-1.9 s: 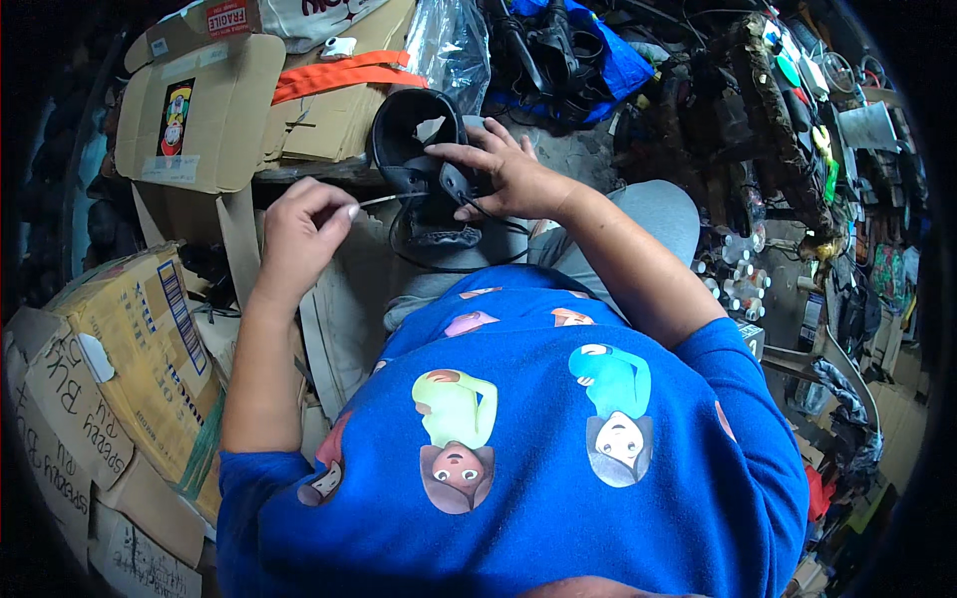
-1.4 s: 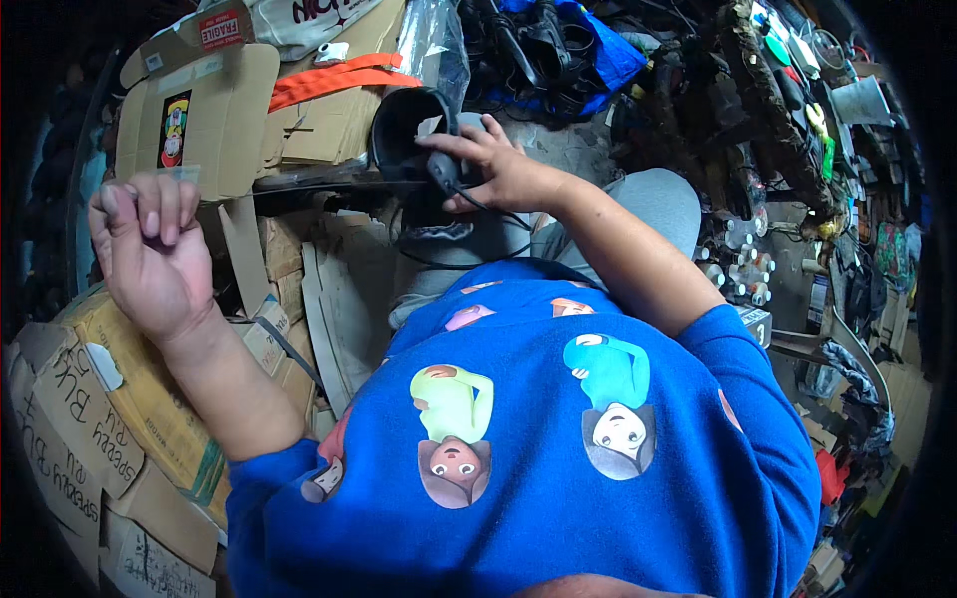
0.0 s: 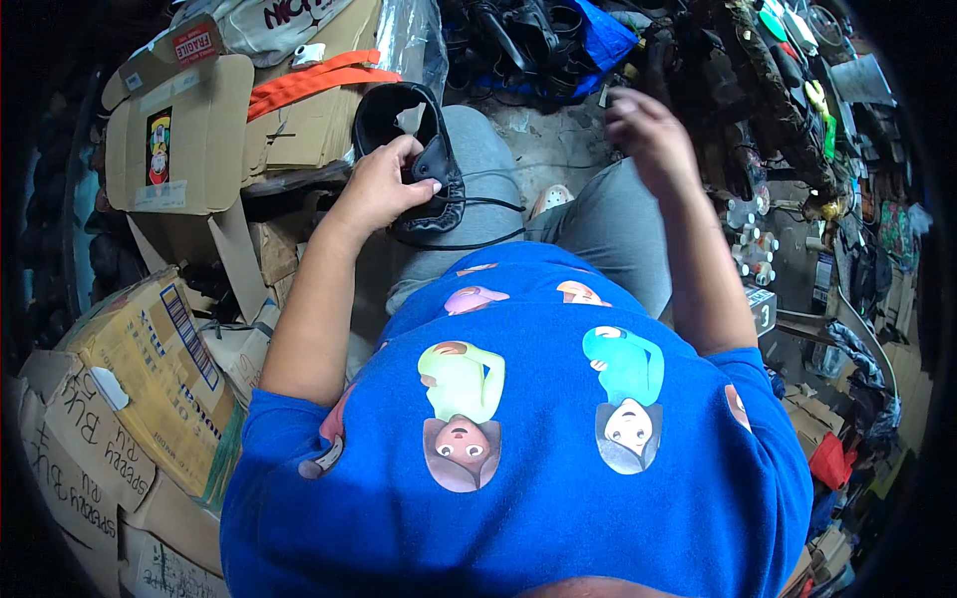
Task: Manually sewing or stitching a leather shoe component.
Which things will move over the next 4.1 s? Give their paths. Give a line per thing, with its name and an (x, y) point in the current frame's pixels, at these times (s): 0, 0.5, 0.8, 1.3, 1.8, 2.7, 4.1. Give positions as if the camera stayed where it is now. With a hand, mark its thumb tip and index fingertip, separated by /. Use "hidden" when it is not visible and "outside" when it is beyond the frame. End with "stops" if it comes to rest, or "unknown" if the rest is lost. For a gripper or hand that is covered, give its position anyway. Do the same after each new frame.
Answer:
black leather shoe upper: (411, 158) (408, 160) (410, 161) (406, 169) (415, 174) (539, 288) (539, 288)
black stitching cord: (498, 203) (495, 210) (498, 211) (497, 213) (473, 253) (429, 290) (611, 222)
metal lacing needle: hidden (459, 178) (469, 179) (472, 178) hidden hidden (665, 191)
left hand: (433, 189)/(416, 170) (434, 189)/(420, 172) (435, 187)/(426, 165) (440, 191)/(437, 161) (437, 195)/(455, 166) (298, 205)/(302, 186) (648, 185)/(665, 175)
right hand: (620, 107)/(608, 96) (486, 185)/(475, 173) (495, 183)/(484, 172) (499, 179)/(485, 168) (474, 191)/(471, 158) (594, 221)/(573, 170) (682, 207)/(685, 198)

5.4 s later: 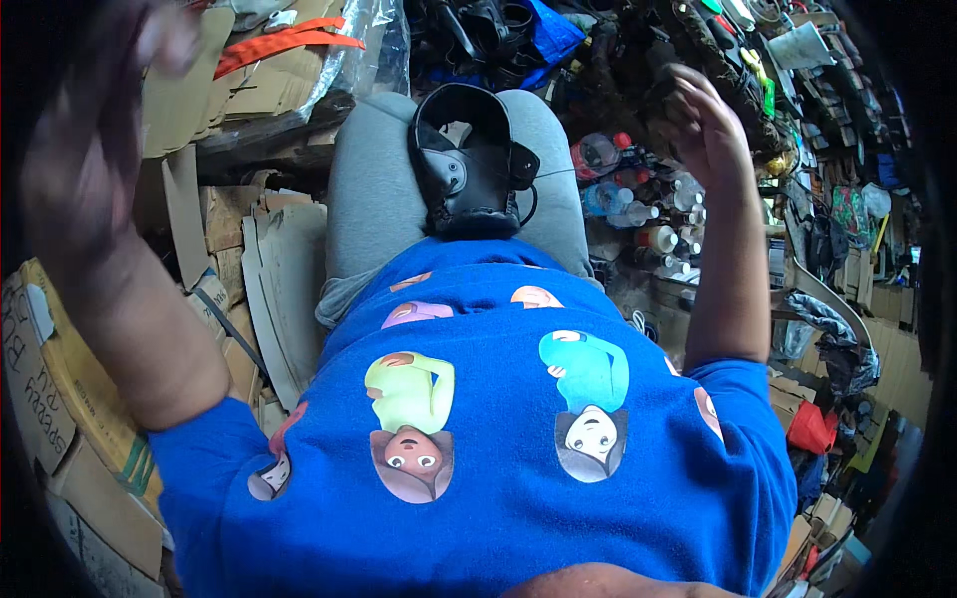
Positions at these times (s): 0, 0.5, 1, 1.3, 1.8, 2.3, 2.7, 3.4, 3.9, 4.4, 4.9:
black stitching cord: (526, 202) (577, 132) (566, 145) (537, 96) (514, 142) (540, 172) (435, 180) stops
metal lacing needle: hidden hidden (614, 48) outside hidden hidden hidden hidden hidden hidden hidden
right hand: (686, 86)/(669, 67) (744, 46)/(640, 23) (626, 46)/(631, 39) outside (691, 120)/(680, 150) (777, 101)/(760, 80) unknown

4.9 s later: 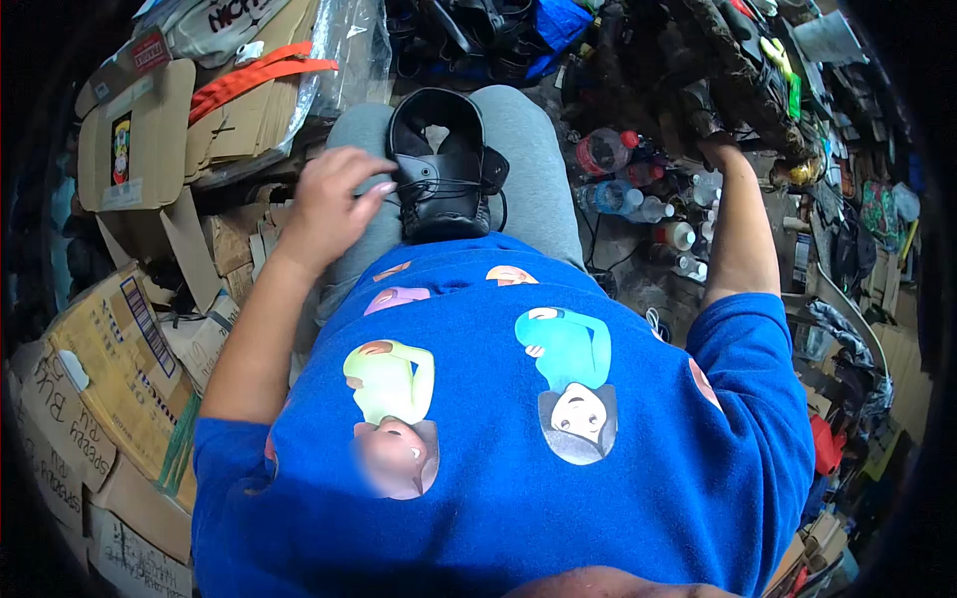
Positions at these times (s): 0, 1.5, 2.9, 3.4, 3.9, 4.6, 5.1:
black leather shoe upper: (441, 166) (445, 161) (434, 140) stops
black stitching cord: (429, 187) (335, 208) hidden hidden hidden hidden hidden
metal lacing needle: hidden hidden hidden (465, 22) (435, 5) outside outside
short black cord offcut: hidden hidden hidden (476, 18) (443, 42) (431, 17) (438, 35)
left hand: (384, 189)/(384, 170) (446, 206)/(437, 199) (406, 111)/(407, 112) (454, 21)/(461, 30) (424, 7)/outside outside outside
right hand: (693, 144)/(704, 152) (533, 234)/(525, 239) (651, 122)/(652, 115) (489, 29)/(462, 18) (441, 13)/(436, 22) outside outside

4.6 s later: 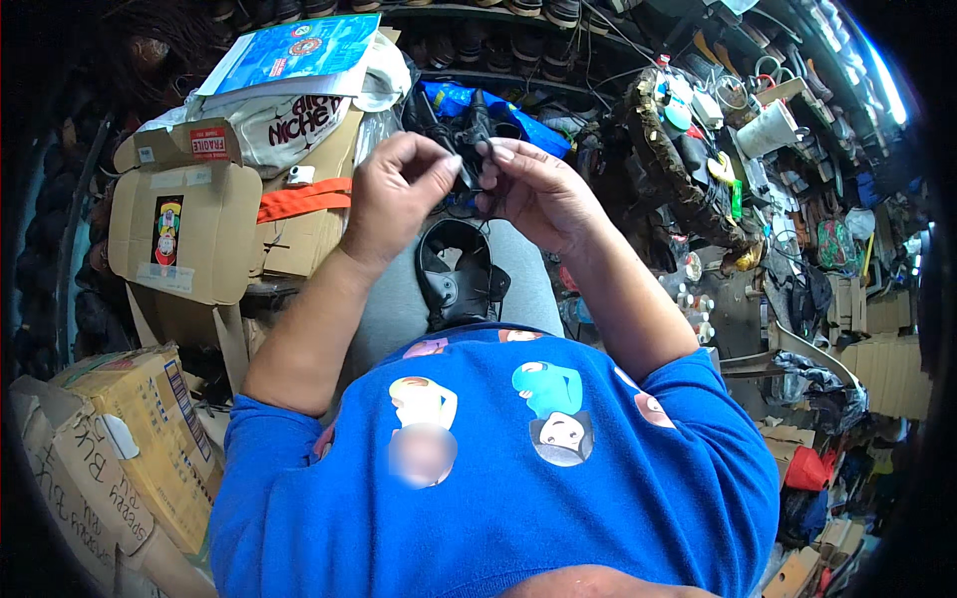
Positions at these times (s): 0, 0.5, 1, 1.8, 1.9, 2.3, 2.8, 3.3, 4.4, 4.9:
metal lacing needle: (487, 145) (467, 157) (474, 190) (471, 203) (466, 205) (476, 198) hidden hidden hidden (295, 231)
short black cord offcut: (487, 202) (485, 210) (497, 242) (496, 243) (496, 243) (527, 248) hidden hidden hidden hidden
left hand: (456, 162)/(449, 164) (456, 163)/(462, 156) (459, 187)/(469, 181) (460, 209)/(461, 201) (457, 211)/(460, 202) (451, 198)/(456, 176) (447, 249)/(450, 237) (440, 256)/(443, 245) (292, 232)/(273, 218) (289, 240)/(288, 236)
right hand: (502, 155)/(483, 155) (471, 167)/(465, 164) (483, 189)/(480, 192) (483, 202)/(475, 207) (478, 206)/(473, 210) (520, 212)/(521, 213) (827, 73)/(823, 65) (726, 208)/(724, 197) (633, 213)/(632, 199) (544, 263)/(539, 243)

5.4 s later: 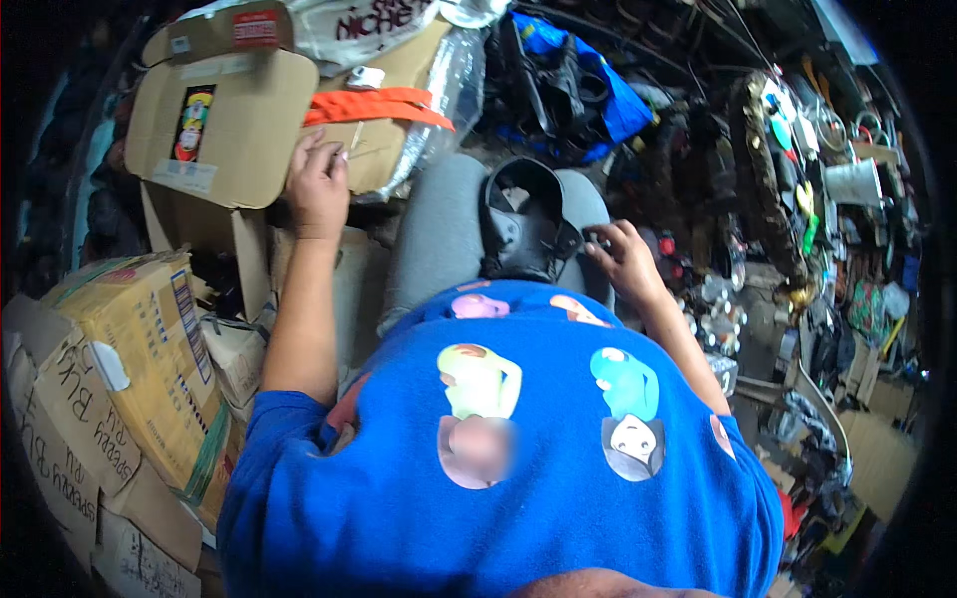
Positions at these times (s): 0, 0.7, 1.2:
black leather shoe upper: (525, 221) (533, 220) (584, 165)
left hand: (340, 154)/(335, 146) (485, 234)/(511, 210) (574, 199)/(573, 191)
right hand: (590, 250)/(592, 231) (583, 240)/(567, 220) (588, 184)/(590, 148)

